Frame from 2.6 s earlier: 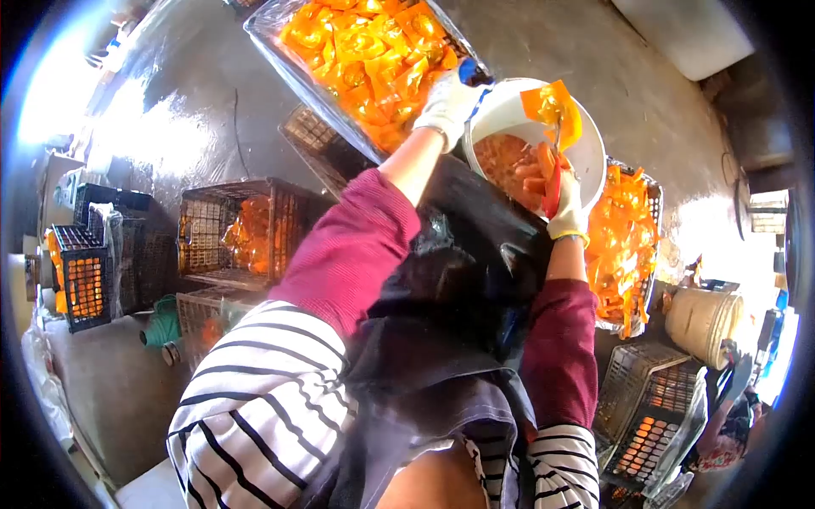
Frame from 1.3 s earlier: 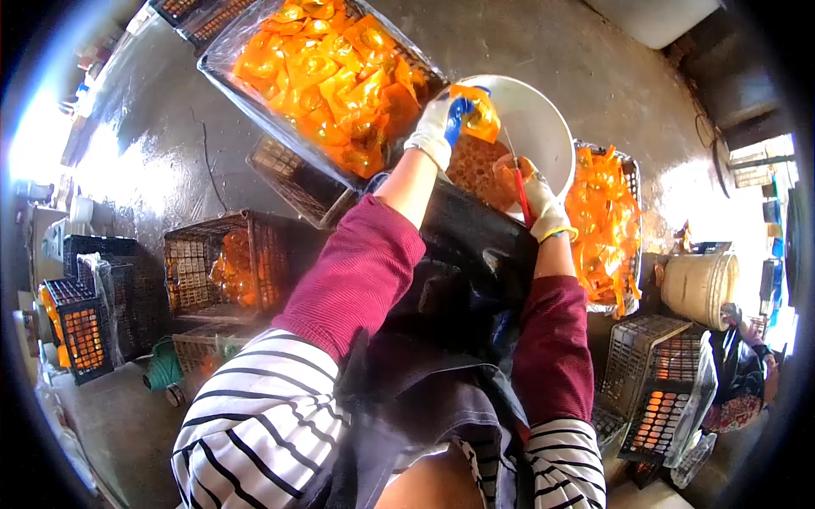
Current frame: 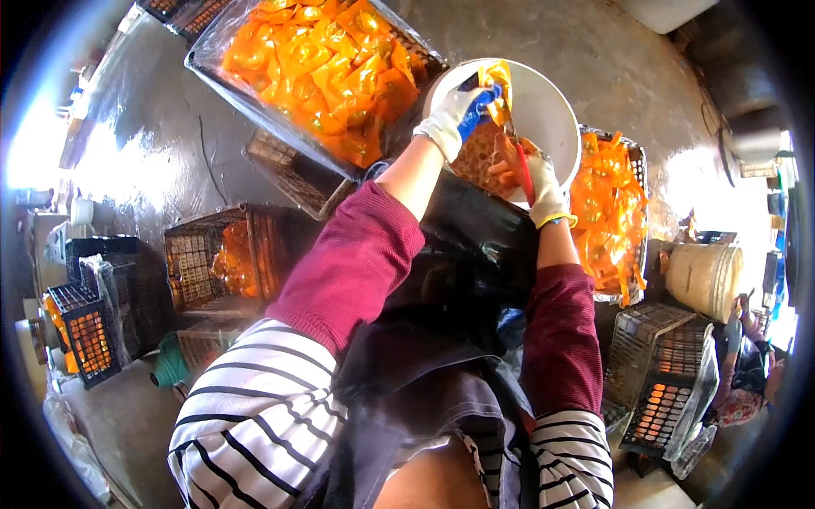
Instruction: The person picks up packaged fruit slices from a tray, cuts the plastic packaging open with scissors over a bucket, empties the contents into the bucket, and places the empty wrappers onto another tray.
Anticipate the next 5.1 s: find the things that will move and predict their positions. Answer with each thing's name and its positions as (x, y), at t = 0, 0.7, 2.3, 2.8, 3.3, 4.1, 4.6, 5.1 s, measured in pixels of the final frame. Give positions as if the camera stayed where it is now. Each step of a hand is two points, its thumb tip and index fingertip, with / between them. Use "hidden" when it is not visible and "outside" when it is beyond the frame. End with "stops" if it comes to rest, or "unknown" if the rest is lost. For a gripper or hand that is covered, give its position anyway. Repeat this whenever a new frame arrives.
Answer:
red-handled scissors: (517, 144) (626, 192) hidden (636, 247) (547, 158) (520, 156) (505, 156) (503, 154)
orange plastic fruit packet: (497, 92) (634, 137) hidden hidden hidden hidden hidden hidden
left hand: (494, 85)/(496, 81) (634, 145)/(631, 140) (572, 133)/(572, 126) (363, 73)/(337, 60) (388, 92)/(378, 78) (369, 52)/(348, 34) (378, 62)/(361, 43) (368, 46)/(365, 51)
right hand: (505, 142)/(499, 141) (623, 181)/(617, 189) (626, 283)/(628, 280) (634, 256)/(641, 254) (536, 163)/(544, 145) (513, 160)/(513, 147) (495, 164)/(500, 151) (493, 161)/(504, 144)

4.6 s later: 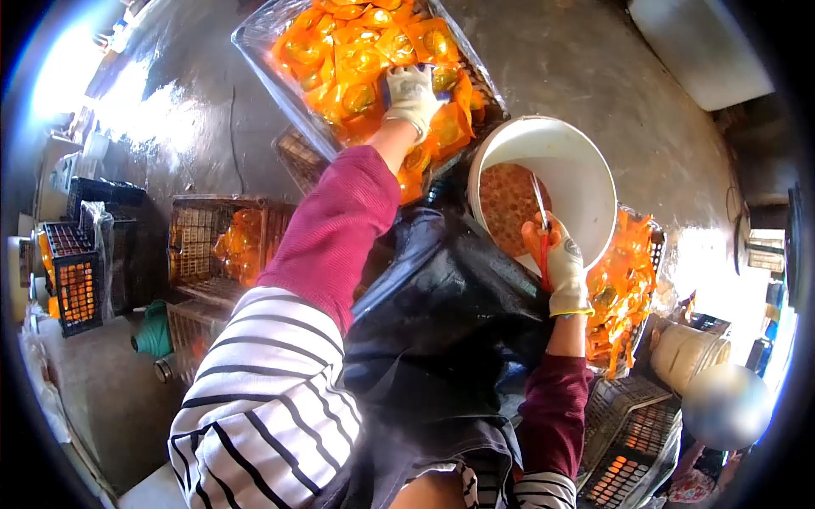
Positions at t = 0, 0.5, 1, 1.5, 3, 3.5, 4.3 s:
red-handled scissors: (544, 229) (543, 227) (543, 227) (540, 231) (543, 235) (540, 229) (573, 230)
left hand: (440, 92)/(427, 67) (435, 73)/(430, 76) (443, 79)/(432, 82) (453, 70)/(431, 73) (649, 218)/(649, 198) (450, 115)/(436, 90) (564, 171)/(568, 173)
right hand: (533, 235)/(540, 221) (532, 233)/(547, 217) (531, 235)/(544, 219) (541, 240)/(545, 221) (539, 235)/(545, 227) (530, 232)/(543, 223) (566, 218)/(561, 204)

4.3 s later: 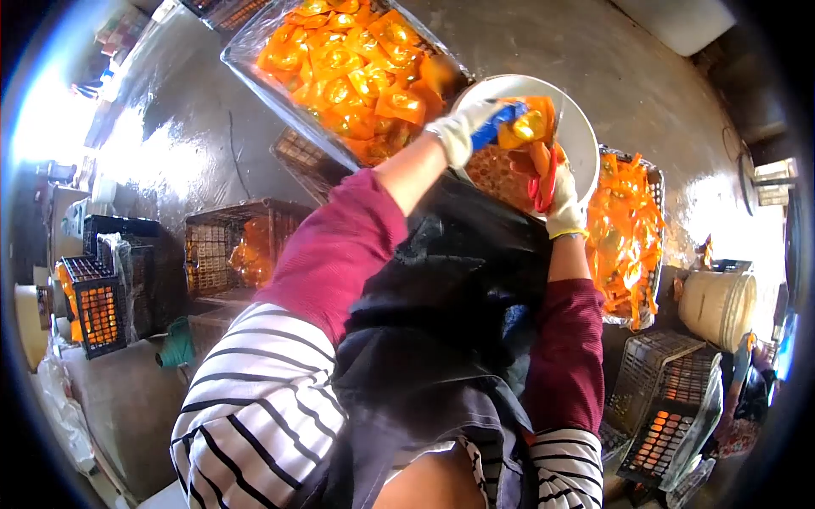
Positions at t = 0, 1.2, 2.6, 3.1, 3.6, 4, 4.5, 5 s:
red-handled scissors: (550, 163) (540, 153) (546, 155) (542, 156) (568, 150) (600, 192) (597, 179) (540, 167)
orange plastic fruit packet: (526, 123) (532, 101) (541, 112) (540, 115) (569, 107) hidden hidden hidden
orange plastic fruit packet: hidden hidden hidden hidden hidden hidden (398, 89) (475, 80)
left hand: (519, 104)/(528, 109) (521, 88)/(522, 87) (531, 99)/(530, 113) (519, 108)/(516, 111) (511, 103)/(513, 95) (416, 123)/(410, 86) (394, 75)/(403, 77) (465, 69)/(476, 62)
right hand: (540, 152)/(533, 142) (531, 150)/(526, 155) (536, 149)/(530, 155) (532, 157)/(530, 150) (557, 147)/(555, 142) (627, 180)/(611, 156) (597, 162)/(578, 152) (528, 164)/(526, 158)

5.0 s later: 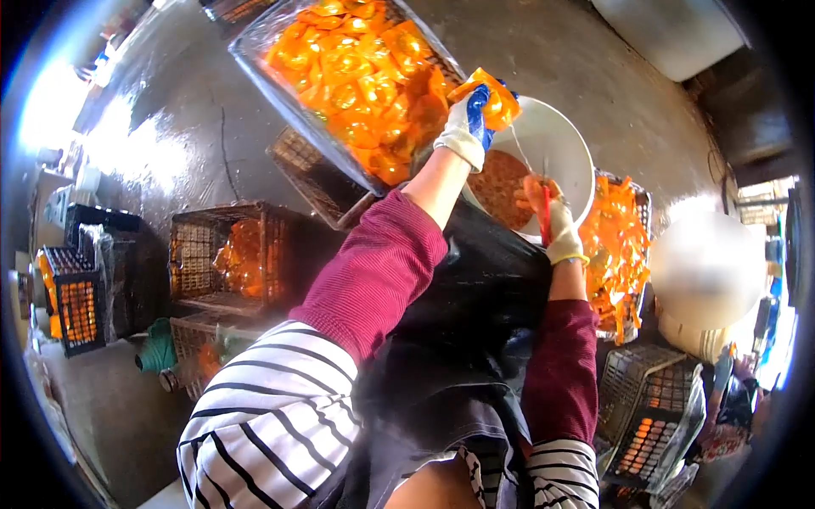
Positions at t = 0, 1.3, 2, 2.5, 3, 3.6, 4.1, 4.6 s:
red-handled scissors: (541, 188) (546, 178) (548, 179) (548, 182) (561, 179) (600, 213) (586, 197) (558, 183)
orange plastic fruit packet: (489, 101) (539, 136) (541, 139) (541, 141) (553, 136) hidden hidden hidden
orange plastic fruit packet: hidden hidden hidden hidden hidden hidden (404, 86) (551, 108)
left hand: (481, 89)/(491, 83) (530, 139)/(526, 142) (535, 129)/(533, 134) (535, 139)/(530, 142) (529, 129)/(529, 114) (444, 110)/(452, 97) (401, 77)/(399, 89) (555, 137)/(555, 134)
right hand: (531, 185)/(528, 178) (538, 174)/(533, 173) (542, 174)/(534, 174) (546, 177)/(539, 171) (561, 179)/(553, 168) (617, 195)/(607, 176) (593, 180)/(571, 166) (565, 182)/(546, 176)

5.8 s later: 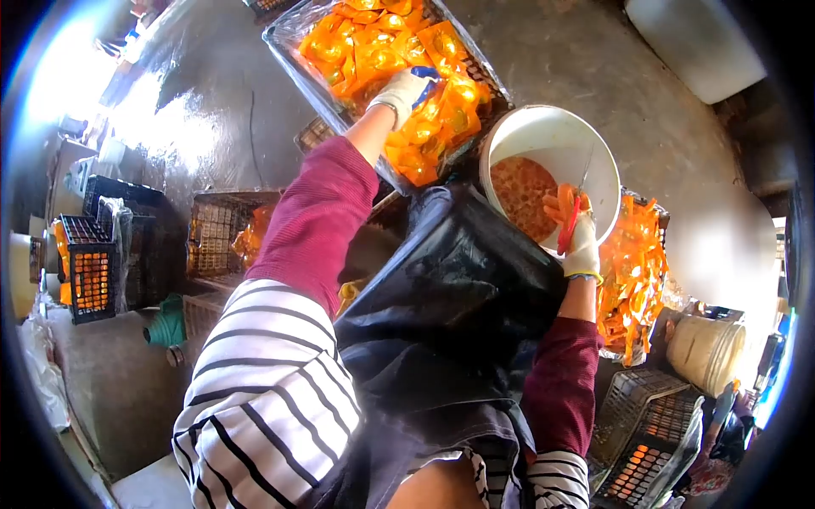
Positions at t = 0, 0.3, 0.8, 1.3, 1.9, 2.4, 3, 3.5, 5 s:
red-handled scissors: (577, 200) (576, 198) (587, 188) (616, 207) (610, 217) (559, 229) (590, 225) (592, 202) (576, 199)
orange plastic fruit packet: hidden (467, 93) (555, 151) (588, 183) (599, 166) (671, 275) hidden hidden hidden
left hand: (436, 80)/(437, 75) (469, 85)/(454, 75) (537, 145)/(560, 139) (591, 168)/(596, 149) (592, 153)/(588, 143) (669, 234)/(669, 229) (367, 90)/(373, 83) (465, 104)/(469, 74) (554, 131)/(535, 124)
right hand: (577, 196)/(569, 186) (567, 192)/(564, 185) (594, 180)/(570, 165) (610, 202)/(609, 190) (613, 197)/(598, 185) (598, 198)/(595, 185) (603, 207)/(603, 198) (594, 193)/(582, 184) (572, 189)/(570, 185)

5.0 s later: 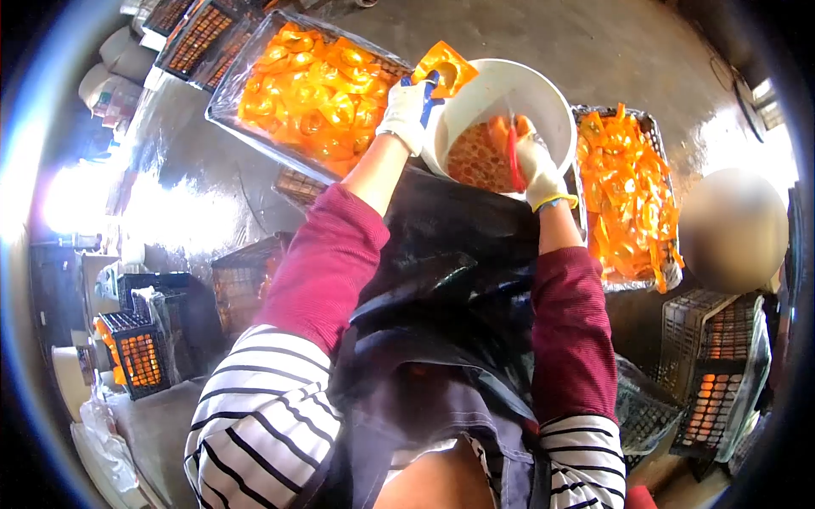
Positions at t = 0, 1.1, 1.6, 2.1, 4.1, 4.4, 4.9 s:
red-handled scissors: (512, 134) (512, 129) (508, 129) (508, 131) (592, 159) (570, 139) (557, 141)
orange plastic fruit packet: (444, 70) (483, 81) (479, 80) (481, 84) hidden hidden hidden
left hand: (445, 81)/(433, 84) (467, 84)/(471, 94) (467, 92)/(466, 97) (465, 87)/(470, 101) (353, 84)/(364, 80) (368, 123)/(358, 114) (372, 130)/(363, 121)
right hand: (500, 125)/(503, 124) (506, 135)/(505, 134) (506, 132)/(504, 124) (501, 131)/(504, 124) (624, 145)/(595, 118) (580, 111)/(556, 106) (557, 114)/(534, 114)

